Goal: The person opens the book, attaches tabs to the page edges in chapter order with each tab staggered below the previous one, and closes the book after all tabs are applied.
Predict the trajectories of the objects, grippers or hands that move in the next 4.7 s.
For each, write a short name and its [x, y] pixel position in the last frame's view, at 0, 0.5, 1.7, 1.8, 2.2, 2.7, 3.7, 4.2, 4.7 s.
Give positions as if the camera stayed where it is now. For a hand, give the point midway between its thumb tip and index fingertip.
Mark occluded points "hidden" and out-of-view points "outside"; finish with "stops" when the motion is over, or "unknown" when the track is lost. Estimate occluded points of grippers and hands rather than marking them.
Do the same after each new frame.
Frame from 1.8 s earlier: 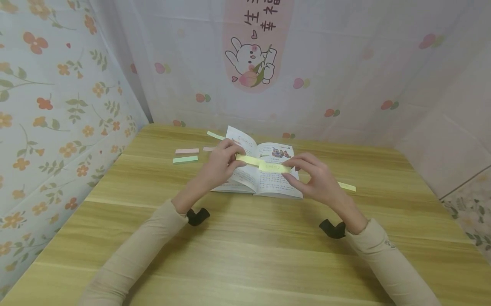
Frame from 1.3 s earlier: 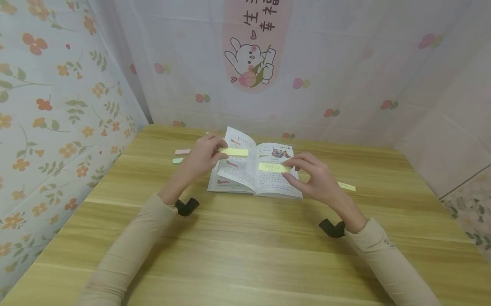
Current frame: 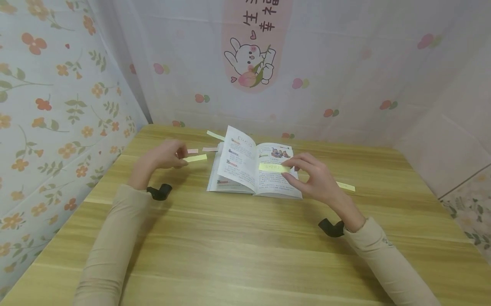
yellow sticky tab: [274, 168] [274, 168] [273, 168] [274, 168] [276, 165] [282, 160] [294, 154] [298, 155] [301, 158]
yellow backing strip: [194, 158] [187, 165] [184, 168] stops
left hand: [187, 162] [179, 167] [179, 169] [180, 167] [185, 157] [199, 143] [234, 152] [246, 157] [263, 161]
right hand: [287, 172] [287, 173] [286, 172] [287, 172] [288, 169] [294, 164] [307, 157] [310, 157] [312, 160]

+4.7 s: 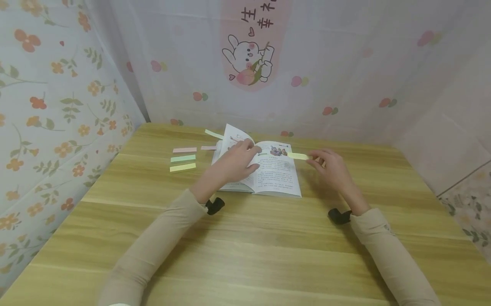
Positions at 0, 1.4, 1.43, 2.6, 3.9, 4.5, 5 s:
yellow sticky tab: [300, 156] [299, 166] [298, 166] [300, 170] [300, 171] [295, 171] [295, 171]
left hand: [262, 159] [286, 173] [286, 173] [291, 177] stops
right hand: [311, 158] [311, 167] [311, 167] [312, 171] [305, 169] [300, 175] [301, 175]

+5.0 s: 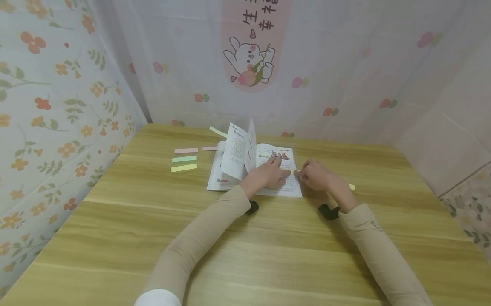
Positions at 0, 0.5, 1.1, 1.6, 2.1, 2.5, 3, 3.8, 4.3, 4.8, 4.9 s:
left hand: [291, 177] [285, 172] [269, 165] [258, 163] [250, 165] [247, 168] [243, 171] [243, 175] stops
right hand: [302, 176] [298, 175] [293, 171] [289, 172] [288, 177] [287, 180] [287, 185] [289, 183] [289, 178] [288, 175] [287, 174]

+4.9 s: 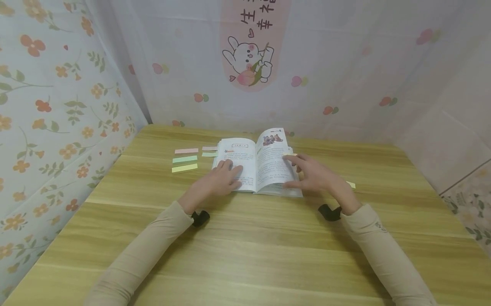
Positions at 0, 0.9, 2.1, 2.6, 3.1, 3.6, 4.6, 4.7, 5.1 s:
yellow sticky tab: hidden [293, 146] [271, 124] [256, 126] [241, 129] [228, 131] [210, 155] [211, 159] [207, 164]
left hand: [243, 176] [247, 172] [255, 161] [257, 152] [249, 149] [239, 154] [236, 169] [236, 170] [233, 175]
right hand: [287, 173] [285, 165] [270, 164] [260, 174] [259, 183] [258, 187] [257, 196] stops

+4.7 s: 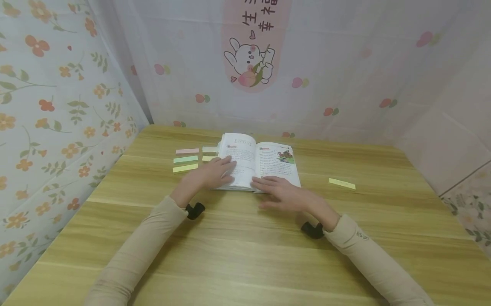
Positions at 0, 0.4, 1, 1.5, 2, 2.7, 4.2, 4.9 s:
right hand: [258, 196] [258, 195] [256, 178] [249, 160] [254, 158] [254, 159] [256, 178] [258, 190]

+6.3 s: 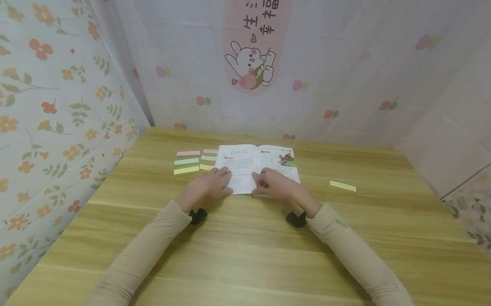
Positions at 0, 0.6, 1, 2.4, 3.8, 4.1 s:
right hand: [258, 193] [260, 173] [272, 165] [317, 162] [347, 187] [346, 187]

